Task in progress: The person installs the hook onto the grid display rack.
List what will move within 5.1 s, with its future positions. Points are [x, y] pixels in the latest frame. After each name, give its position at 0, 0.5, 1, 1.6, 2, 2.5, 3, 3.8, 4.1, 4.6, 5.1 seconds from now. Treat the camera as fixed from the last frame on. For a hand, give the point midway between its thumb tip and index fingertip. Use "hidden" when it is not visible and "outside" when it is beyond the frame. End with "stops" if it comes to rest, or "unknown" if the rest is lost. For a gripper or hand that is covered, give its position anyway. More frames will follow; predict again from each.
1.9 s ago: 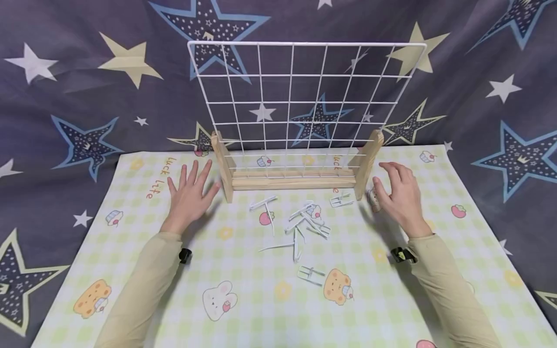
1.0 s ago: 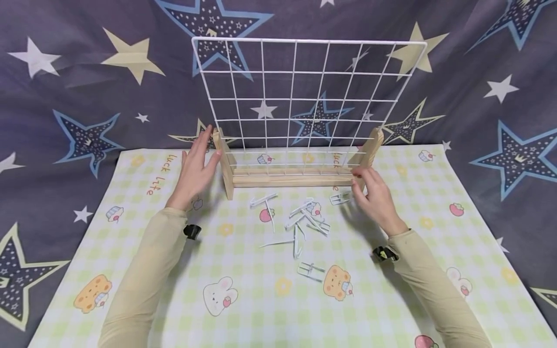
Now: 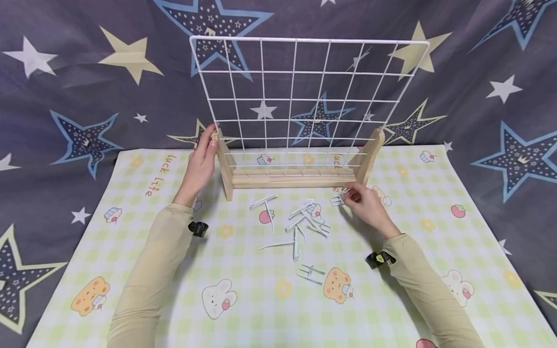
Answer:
short white wire hook: [339, 199] [338, 200] [335, 198] [335, 191] [331, 183] [322, 177] [313, 170] [305, 159] [302, 153] [300, 139] [300, 146]
right hand: [335, 193] [334, 194] [333, 192] [334, 186] [330, 180] [323, 174] [314, 168] [307, 156] [306, 151] [300, 138] [294, 152]

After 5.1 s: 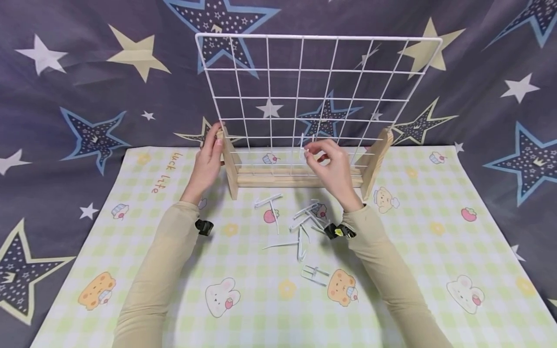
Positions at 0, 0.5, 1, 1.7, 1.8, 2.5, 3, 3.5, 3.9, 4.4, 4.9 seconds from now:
short white wire hook: [319, 229] [319, 229] [319, 229] [319, 229] [319, 229] [319, 229] [322, 228] [322, 227] [326, 225] [333, 213] [336, 204]
right hand: [299, 151] [296, 163] [304, 173] [306, 191] [307, 194] [316, 210] [320, 224] [320, 223] [326, 218] [333, 208] [336, 198]

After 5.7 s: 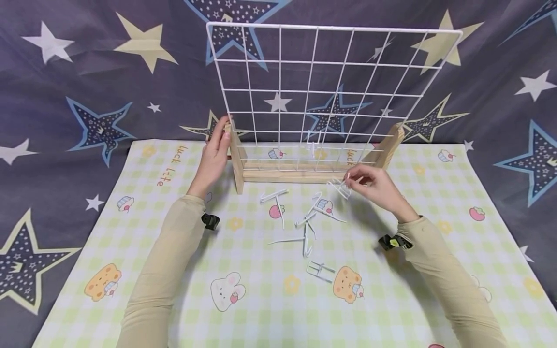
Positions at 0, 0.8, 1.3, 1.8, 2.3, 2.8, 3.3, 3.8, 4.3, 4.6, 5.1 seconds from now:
short white wire hook: [340, 188] [344, 167] [342, 159] [338, 154] [334, 157] [335, 151] [335, 156] stops
right hand: [339, 181] [348, 160] [344, 152] [338, 147] [334, 152] [336, 147] [330, 156] [325, 165] [328, 171] [330, 175] [328, 184]

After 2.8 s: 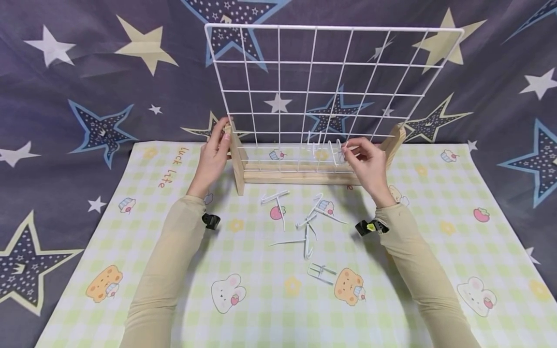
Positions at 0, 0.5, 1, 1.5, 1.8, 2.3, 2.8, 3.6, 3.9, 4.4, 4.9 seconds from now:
right hand: [337, 148] [330, 157] [326, 165] [329, 171] [331, 176] [329, 185] [323, 199] [319, 216] [320, 218] [321, 213] [325, 201]

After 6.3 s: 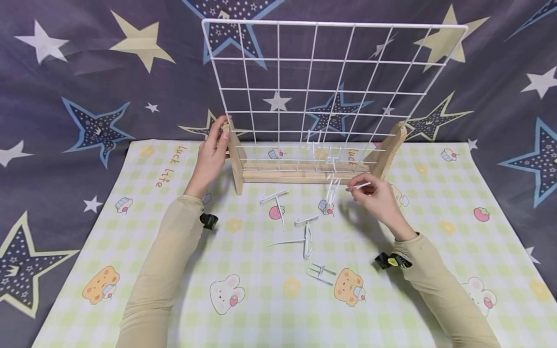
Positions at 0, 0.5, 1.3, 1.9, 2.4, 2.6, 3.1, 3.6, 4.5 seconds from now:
long white wire hook: [337, 193] [349, 182] [360, 164] [369, 148] [375, 135] [377, 131] [375, 124] [366, 130] [378, 127]
right hand: [343, 188] [357, 180] [368, 166] [377, 153] [384, 140] [386, 134] [382, 130] [369, 140] [388, 125]

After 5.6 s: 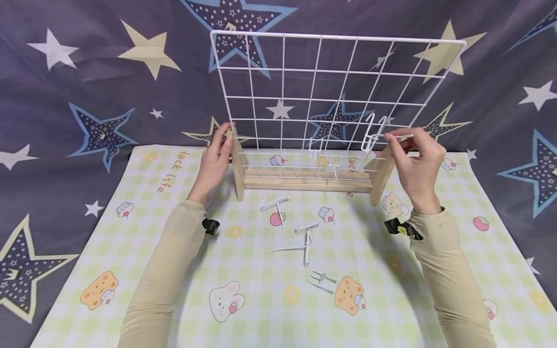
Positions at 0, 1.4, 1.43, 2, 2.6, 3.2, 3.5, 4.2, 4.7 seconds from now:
short white wire hook: [322, 281] [322, 281] [322, 281] [322, 281] [322, 281] [322, 281] [322, 281] [322, 281] [333, 265]
right hand: [381, 134] [364, 164] [364, 165] [341, 182] [314, 198] [300, 217] [307, 238] [318, 278] [325, 255]

